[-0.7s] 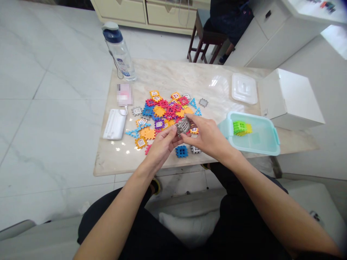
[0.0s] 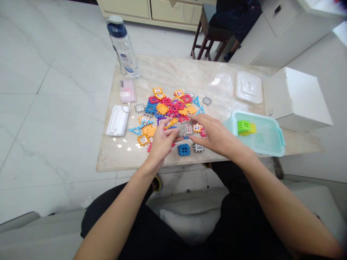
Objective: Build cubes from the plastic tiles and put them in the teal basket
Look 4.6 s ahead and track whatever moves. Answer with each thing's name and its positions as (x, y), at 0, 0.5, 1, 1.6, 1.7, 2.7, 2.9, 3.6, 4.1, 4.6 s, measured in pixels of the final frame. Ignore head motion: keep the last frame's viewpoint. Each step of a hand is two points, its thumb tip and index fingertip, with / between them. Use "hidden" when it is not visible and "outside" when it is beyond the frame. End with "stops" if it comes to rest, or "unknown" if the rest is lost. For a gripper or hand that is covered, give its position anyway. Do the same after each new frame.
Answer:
small bunch of gray tiles: (186, 130) (187, 132) (186, 134) (196, 131) (200, 134) (198, 147) hidden hidden hidden hidden
thick stack of gray tiles: (198, 148) (198, 148) (198, 148) (198, 148) (198, 148) (198, 148) (201, 147) (233, 134) (205, 137) (192, 142)
left hand: (183, 128)/(177, 120) (189, 131)/(188, 126) (186, 133)/(191, 129) (181, 123)/(186, 124) (177, 121)/(184, 124) (177, 123)/(181, 126) (177, 122)/(180, 125) (205, 130)/(204, 136) (189, 119)/(202, 130) (181, 118)/(200, 128)
right hand: (190, 137)/(183, 119) (189, 139)/(183, 127) (187, 141)/(178, 124) (194, 141)/(189, 125) (198, 141)/(194, 127) (200, 153)/(198, 144) (202, 149)/(197, 145) (203, 145)/(198, 127) (195, 147)/(189, 130) (189, 150)/(180, 135)

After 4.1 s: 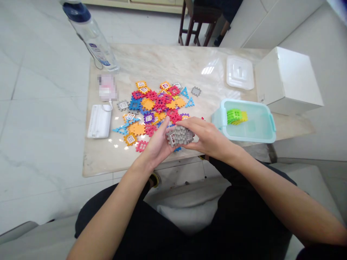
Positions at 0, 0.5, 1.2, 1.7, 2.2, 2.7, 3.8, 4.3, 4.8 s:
thick stack of gray tiles: (179, 136) (165, 143) (176, 142) (175, 143) (171, 143) (175, 143) (177, 142) (170, 141) (148, 144)
left hand: (172, 114)/(189, 125) (163, 114)/(186, 122) (183, 134)/(190, 134) (191, 142)/(190, 140) (192, 143)/(189, 139) (191, 143)/(191, 140) (193, 144)/(192, 137) (192, 143)/(191, 137) (189, 142)/(187, 141)
right hand: (182, 143)/(172, 126) (176, 147)/(164, 132) (181, 146)/(175, 120) (177, 149)/(171, 130) (177, 150)/(170, 128) (182, 147)/(170, 132) (177, 150)/(170, 134) (176, 151)/(169, 131) (180, 151)/(170, 129)

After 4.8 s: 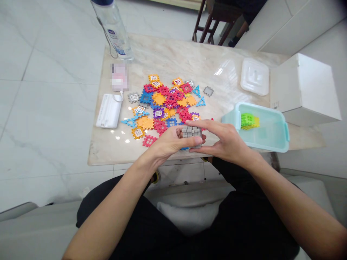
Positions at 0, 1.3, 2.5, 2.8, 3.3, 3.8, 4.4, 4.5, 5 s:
thick stack of gray tiles: (191, 136) (185, 128) (238, 126) (243, 123) (255, 119) (248, 124) (243, 117) (270, 113) (258, 129)
left hand: (206, 141)/(201, 140) (199, 132)/(192, 133) (251, 129)/(234, 128) (258, 129)/(243, 128) (266, 119)/(251, 122) (265, 125)/(248, 126) (226, 104)/(221, 116) (219, 100)/(218, 113) (230, 113)/(224, 118)
right hand: (192, 149)/(186, 126) (191, 134)/(179, 120) (239, 133)/(239, 117) (240, 131)/(240, 117) (246, 125)/(250, 108) (239, 130)/(240, 113) (237, 127)/(239, 107) (256, 122)/(262, 104) (252, 135)/(258, 132)

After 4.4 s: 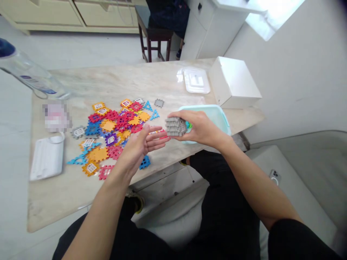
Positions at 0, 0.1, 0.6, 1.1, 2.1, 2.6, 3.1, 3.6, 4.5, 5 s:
thick stack of gray tiles: (176, 126) (197, 116) (206, 127) (192, 132) (189, 134) (189, 135) stops
left hand: (153, 123)/(162, 130) (147, 120)/(159, 128) (166, 126)/(168, 129) (173, 129)/(174, 132) (169, 130)/(168, 128) (180, 132)/(176, 132) (174, 129)/(171, 130) (165, 128)/(162, 129) (174, 130)/(172, 132) (183, 134)/(180, 137)
right hand: (174, 136)/(169, 120) (191, 126)/(189, 110) (202, 134)/(207, 130) (191, 141)/(193, 134) (188, 140)/(189, 134) (195, 134)/(187, 132) (198, 134)/(184, 133) (197, 135)/(184, 134) (199, 137)/(196, 142) (198, 136)/(186, 132)

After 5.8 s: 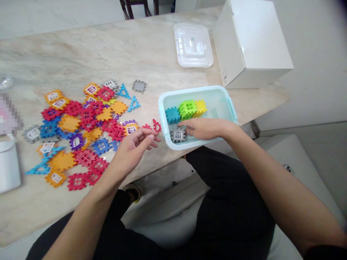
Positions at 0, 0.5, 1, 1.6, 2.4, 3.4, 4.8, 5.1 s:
gray tile with white window: (33, 133) (33, 133) (33, 133) (33, 133) outside outside (52, 167) hidden
solid gray tile: (139, 86) (139, 86) (139, 86) (139, 86) (139, 86) (139, 91) (70, 154) (89, 163)
left hand: (159, 134)/(159, 136) (90, 148)/(97, 145) outside unknown
right hand: (188, 132)/(178, 130) (169, 112)/(162, 107) (94, 139)/(98, 136) (41, 146)/(25, 136) outside (132, 98)/(137, 100) (61, 167)/(64, 146) (94, 177)/(42, 168)

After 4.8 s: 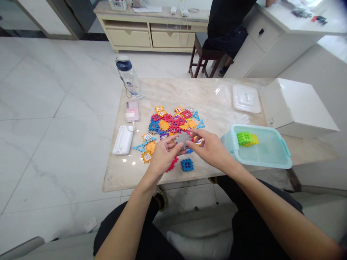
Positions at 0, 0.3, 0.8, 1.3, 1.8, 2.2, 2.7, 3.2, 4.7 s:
solid gray tile: (183, 139) (189, 147) (190, 150) (196, 149) (196, 152) (188, 144) (163, 135) (136, 126) (178, 136)
gray tile with white window: (190, 110) (190, 110) (190, 110) (190, 110) (190, 110) (190, 110) (190, 110) (189, 108) (204, 160)
left hand: (187, 143)/(182, 135) (193, 152)/(191, 143) (196, 154)/(195, 146) (190, 145)/(198, 143) (197, 155)/(198, 144) (189, 148)/(185, 143) (163, 135)/(160, 133) (132, 125)/(137, 129) (178, 136)/(172, 136)
right hand: (186, 143)/(185, 133) (191, 157)/(180, 140) (193, 156)/(182, 144) (195, 159)/(189, 138) (194, 164)/(188, 141) (184, 152)/(180, 137) (195, 122)/(193, 118) (190, 119)/(186, 108) (208, 167)/(206, 159)

